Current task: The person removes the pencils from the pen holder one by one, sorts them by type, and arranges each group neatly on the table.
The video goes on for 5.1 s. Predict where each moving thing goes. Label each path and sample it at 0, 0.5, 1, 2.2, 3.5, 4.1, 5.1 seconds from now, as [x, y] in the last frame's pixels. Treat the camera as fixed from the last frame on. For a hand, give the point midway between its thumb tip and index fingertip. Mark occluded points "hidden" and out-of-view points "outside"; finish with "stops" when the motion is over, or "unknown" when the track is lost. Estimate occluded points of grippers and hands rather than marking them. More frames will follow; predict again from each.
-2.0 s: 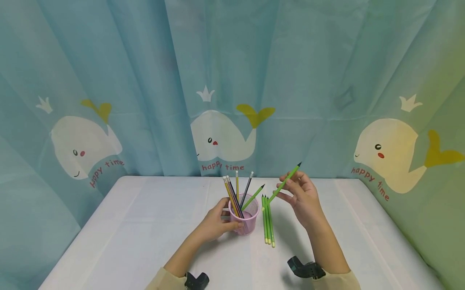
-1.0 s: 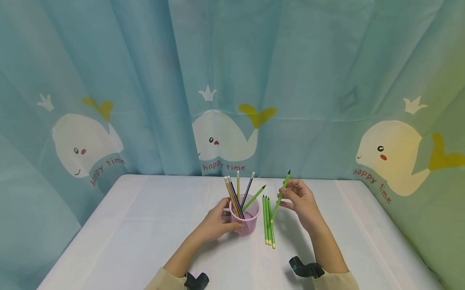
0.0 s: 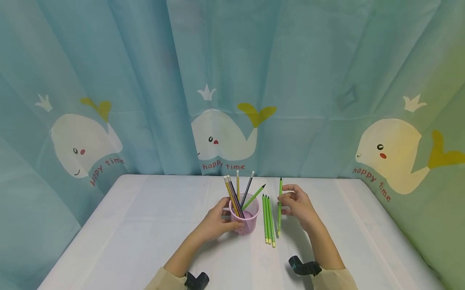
green pencil: [280, 207] [279, 212] [278, 217] [274, 220] stops
right hand: [281, 194] [279, 199] [277, 202] [271, 198] [258, 201] [261, 199] [266, 193]

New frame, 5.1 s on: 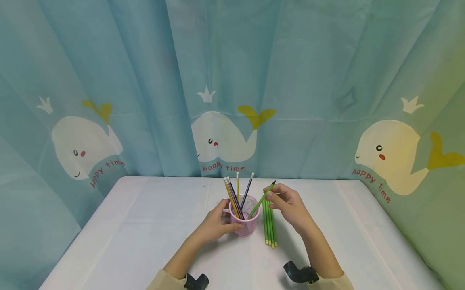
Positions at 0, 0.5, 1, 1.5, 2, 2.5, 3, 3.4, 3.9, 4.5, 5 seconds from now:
green pencil: [262, 200] [264, 199] [267, 196] [273, 193] [280, 188] [285, 188] [286, 192] [285, 199] [282, 207] [277, 218] [276, 220]
right hand: [266, 195] [269, 193] [273, 190] [279, 184] [286, 180] [290, 179] [288, 183] [285, 188] [282, 194] [274, 205] [273, 207]

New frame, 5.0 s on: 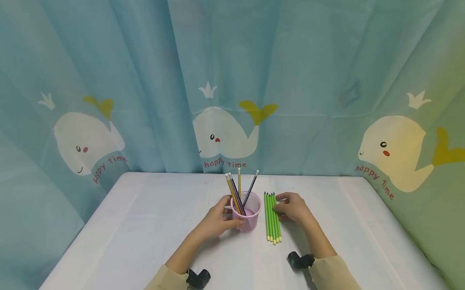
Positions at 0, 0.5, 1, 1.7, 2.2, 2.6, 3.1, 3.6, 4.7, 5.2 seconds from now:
green pencil: [278, 217] [276, 217] [279, 239] stops
yellow striped pencil: [234, 196] [234, 196] [234, 196] [234, 196] [234, 196] [234, 196] [233, 196] [230, 191] [213, 179] [208, 181]
left hand: [241, 210] [241, 210] [240, 209] [239, 207] [228, 191] [233, 188] [232, 190] [227, 184] [209, 170] [206, 169]
right hand: [275, 204] [274, 202] [257, 194] [249, 205] stops

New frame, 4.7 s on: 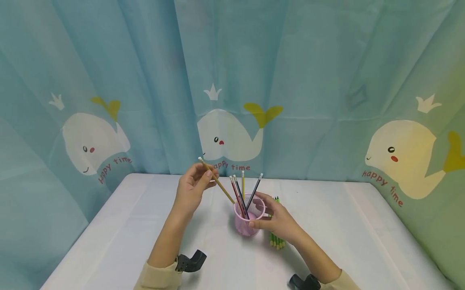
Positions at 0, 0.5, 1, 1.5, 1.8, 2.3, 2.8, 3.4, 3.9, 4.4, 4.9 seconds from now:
yellow striped pencil: [217, 180] [211, 182] [212, 197] [211, 207] [211, 211] [211, 214] [211, 216] [214, 219] stops
left hand: [212, 171] [209, 170] [213, 181] [214, 190] [214, 194] [213, 195] [213, 200] [215, 204] [216, 199] [226, 186] [234, 191]

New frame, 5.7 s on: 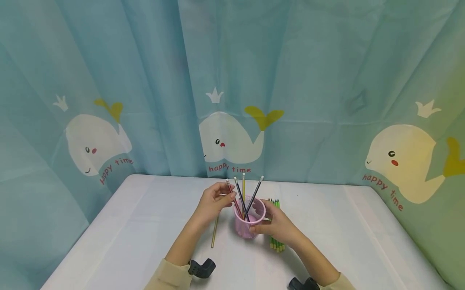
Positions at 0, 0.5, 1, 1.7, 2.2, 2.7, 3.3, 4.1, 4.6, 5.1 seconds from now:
red striped pencil: [235, 201] [232, 197] [228, 194] [220, 188] [202, 189] [202, 190] [202, 203] [200, 212] stops
left hand: [234, 192] [231, 187] [225, 183] [216, 177] [209, 175] [207, 177] [206, 184] [206, 193] [209, 198] [206, 201]

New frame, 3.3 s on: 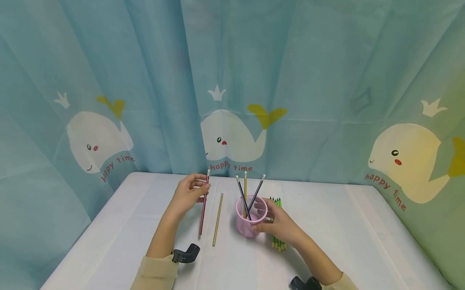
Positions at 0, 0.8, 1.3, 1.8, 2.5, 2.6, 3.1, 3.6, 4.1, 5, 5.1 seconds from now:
red striped pencil: [205, 202] [203, 212] [206, 216] [206, 214] [215, 224] stops
left hand: [208, 183] [208, 192] [211, 197] [208, 200] [209, 200] [209, 200] [213, 194] [224, 190] [235, 193] [244, 200] [244, 199]

